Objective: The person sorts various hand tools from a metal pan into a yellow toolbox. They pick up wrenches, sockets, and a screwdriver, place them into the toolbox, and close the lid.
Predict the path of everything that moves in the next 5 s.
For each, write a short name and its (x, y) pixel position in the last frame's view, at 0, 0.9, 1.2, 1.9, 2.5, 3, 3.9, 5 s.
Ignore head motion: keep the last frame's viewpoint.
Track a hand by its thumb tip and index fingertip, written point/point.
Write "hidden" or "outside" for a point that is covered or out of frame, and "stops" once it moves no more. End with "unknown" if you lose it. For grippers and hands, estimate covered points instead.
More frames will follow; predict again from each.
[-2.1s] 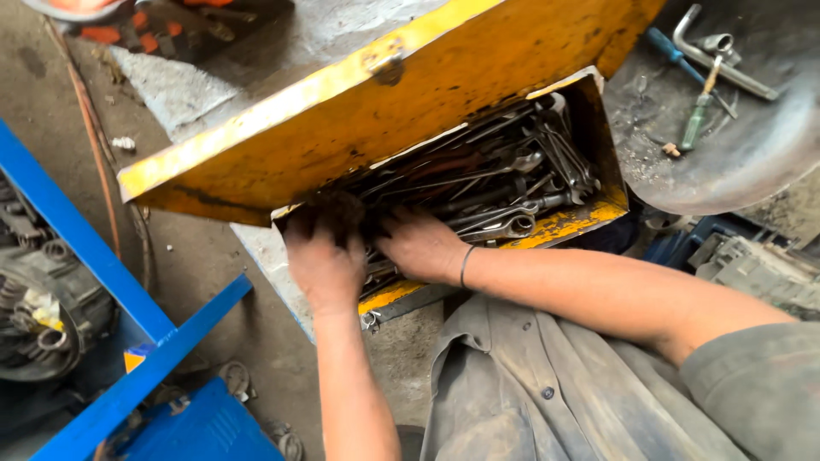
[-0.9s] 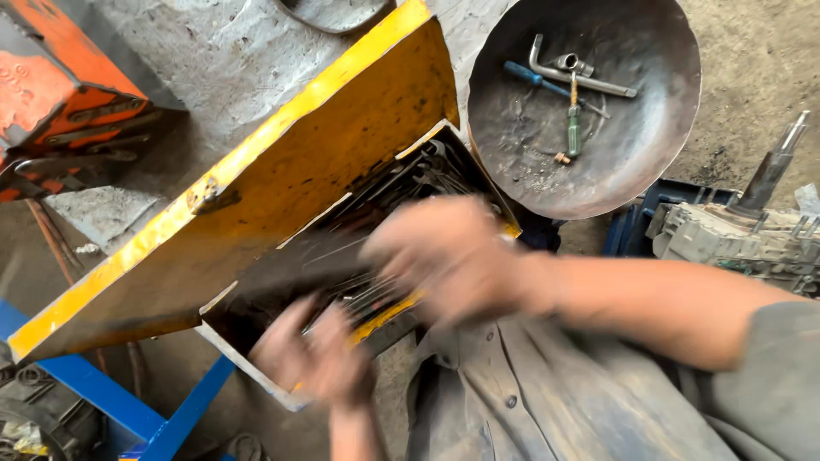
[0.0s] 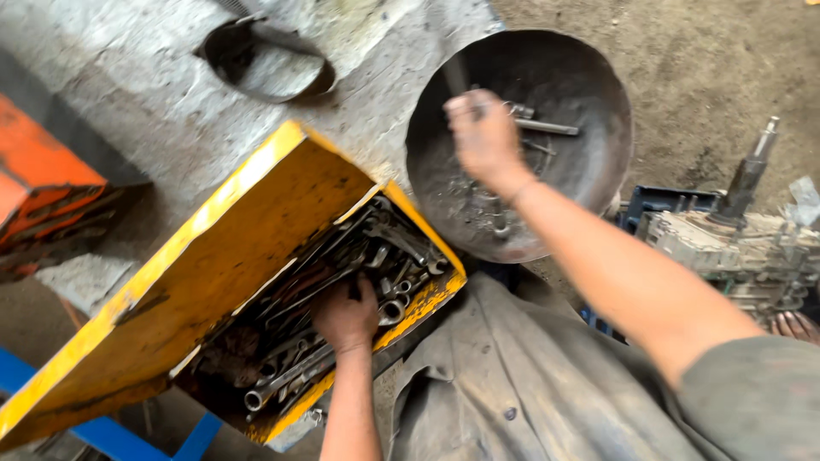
blue-handled screwdriver: (484, 130) (484, 130) (484, 130) (505, 131) (369, 277) hidden hidden hidden
bunch of open-end wrenches: (407, 243) (407, 243) (407, 243) (407, 243) (407, 243) (407, 243) (421, 245) (299, 335)
left hand: (362, 274)/(355, 282) (360, 272)/(353, 274) (363, 271)/(354, 270) (367, 257)/(357, 264) (290, 348)/(288, 348) (328, 327)/(319, 319) (405, 228)/(402, 230) (327, 333)/(319, 329)
right hand: (456, 98)/(453, 109) (522, 100)/(520, 87) (543, 137)/(542, 132) (528, 148)/(549, 143) (405, 274)/(416, 249) (396, 221)/(396, 208) (508, 224)/(508, 215) (420, 247)/(420, 232)

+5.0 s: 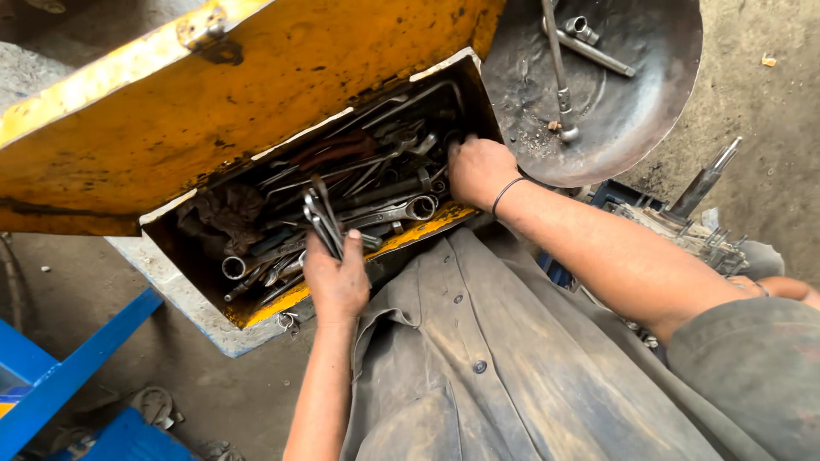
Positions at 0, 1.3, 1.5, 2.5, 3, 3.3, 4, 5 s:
long thin steel rod tool: hidden hidden hidden hidden hidden hidden (402, 215) (489, 161)
left hand: (354, 232)/(340, 228) (354, 231)/(340, 231) (353, 231)/(340, 231) (352, 233)/(342, 240) (354, 233)/(342, 244) (355, 235)/(345, 242) stops
right hand: (462, 171)/(463, 156) (498, 170)/(501, 162) (507, 198)/(510, 191) (490, 137)/(511, 131) (479, 144)/(489, 141) (483, 170)/(490, 168) (477, 207)/(473, 190) (564, 137)/(576, 134)

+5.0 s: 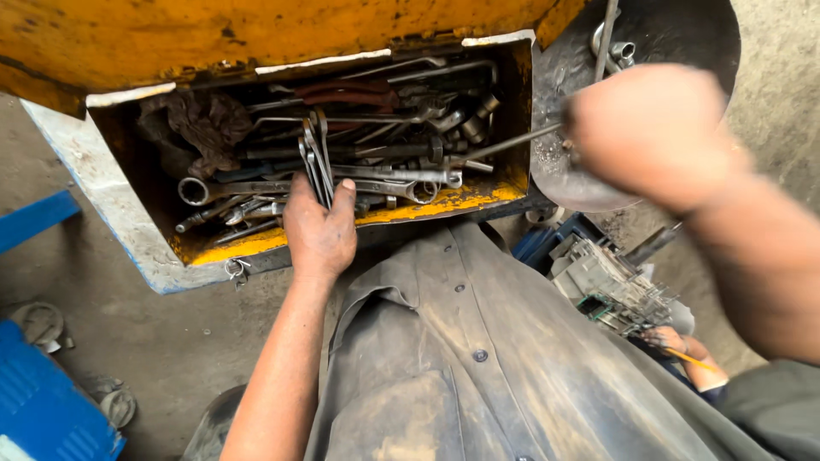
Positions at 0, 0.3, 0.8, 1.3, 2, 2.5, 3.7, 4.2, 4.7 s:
bunch of open-end wrenches: (318, 164) (285, 184) (221, 188) (218, 190) (224, 197) (215, 189) (207, 189) (216, 188) (219, 189)
long thin steel rod tool: (506, 143) (493, 130) (340, 186) stops
left hand: (347, 185)/(328, 195) (320, 191)/(307, 185) (256, 186)/(244, 182) (255, 186)/(240, 183) (259, 190)/(244, 187) (257, 186)/(243, 187) (251, 186)/(239, 188) (256, 185)/(241, 183) (256, 184)/(238, 176)
right hand: (593, 139)/(602, 140) (592, 122)/(592, 117) (426, 177)/(413, 159) (489, 156)/(494, 159) (496, 164)/(503, 157) (526, 143)/(514, 142) (478, 156)/(482, 152) (504, 166)/(512, 167) (487, 176)/(491, 177)

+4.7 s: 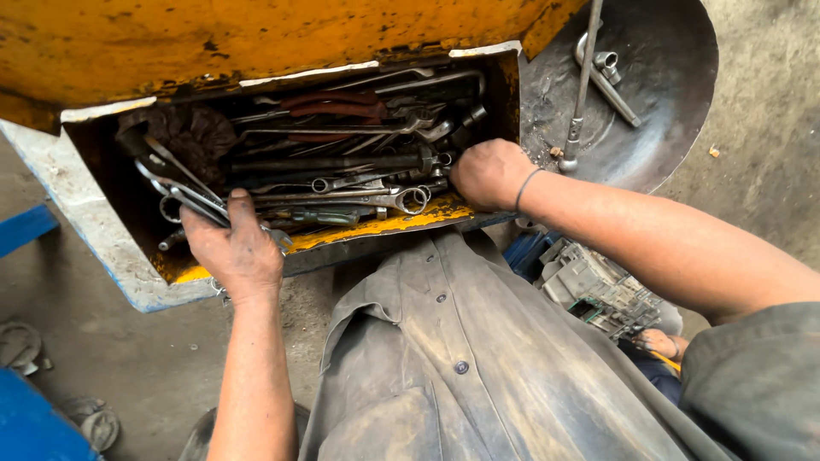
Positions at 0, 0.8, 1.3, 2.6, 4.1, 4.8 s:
bunch of open-end wrenches: (199, 200) (193, 192) (185, 189) stops
left hand: (236, 194)/(219, 186) (233, 187)/(213, 173) (231, 188)/(207, 172) (231, 187)/(207, 179) (227, 186)/(207, 176) (229, 183)/(205, 168)
right hand: (470, 185)/(474, 186) (461, 191)/(453, 184) (449, 188)/(440, 186) (473, 174)/(478, 178) (455, 191)/(462, 183) (441, 186)/(447, 178)

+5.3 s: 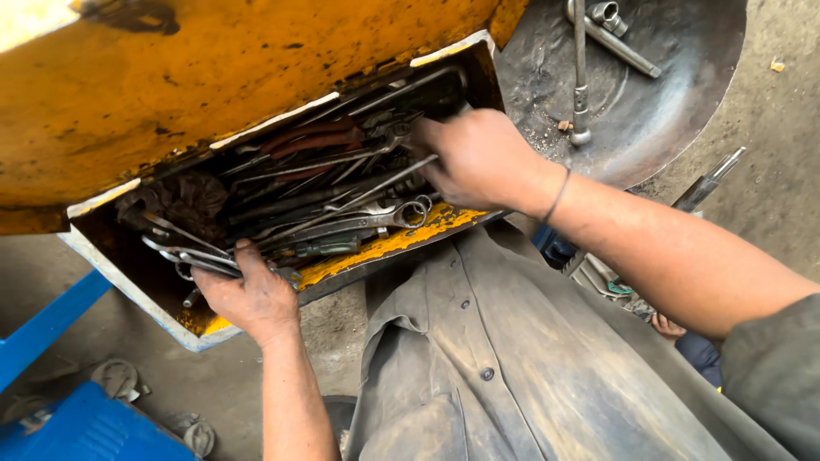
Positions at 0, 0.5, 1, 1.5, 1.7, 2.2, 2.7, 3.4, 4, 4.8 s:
bunch of open-end wrenches: (205, 256) (208, 256) (210, 253) (210, 253) (211, 253) (212, 256) (211, 254) (214, 252) (206, 257) (184, 255)
double-ended ring spanner: (359, 200) (339, 162) (339, 162) (339, 162) (339, 162) (339, 162) (339, 162) (339, 162) hidden hidden
long chrome L-shaped bar: (407, 88) (407, 88) (407, 88) (407, 88) (407, 88) (407, 88) (407, 88) (407, 88) (357, 147) (361, 211)
left hand: (245, 248)/(225, 238) (245, 246)/(218, 234) (245, 241)/(220, 235) (248, 244)/(221, 237) (251, 245)/(223, 235) (251, 246)/(224, 238) (251, 247)/(227, 241) (250, 242)/(225, 237) (247, 242)/(224, 239) (228, 241)/(202, 237)
right hand: (429, 167)/(430, 150) (436, 178)/(447, 167) (454, 204)/(468, 174) (461, 186)/(466, 167) (474, 198)/(483, 187) (442, 155)/(446, 102) (421, 218)/(429, 170) (416, 171)/(447, 124) (443, 89)/(451, 101) (473, 191)/(439, 231)

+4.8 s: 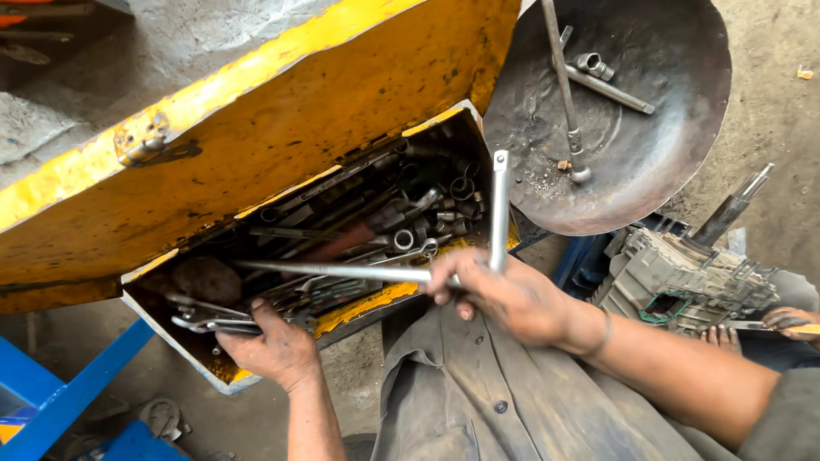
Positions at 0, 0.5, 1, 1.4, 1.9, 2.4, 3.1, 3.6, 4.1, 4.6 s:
bunch of open-end wrenches: (220, 319) (225, 313) (225, 315) (222, 324) (225, 317) (235, 325) (597, 226) (589, 237) (591, 229) (561, 248)
long chrome L-shaped bar: (372, 273) (608, 220) (539, 118) (502, 62) (500, 77) (554, 101) stops
shiny chrome socket: hidden hidden hidden hidden hidden hidden hidden hidden (484, 225) (516, 248)
left hand: (258, 303)/(235, 301) (258, 299)/(236, 295) (259, 309)/(239, 308) (256, 312)/(235, 313) (256, 310)/(238, 308) (272, 308)/(251, 309) (482, 254)/(475, 232) (474, 221)/(466, 226) (484, 232)/(472, 217) (512, 263)/(512, 223)
right hand: (468, 257)/(441, 293) outside unknown

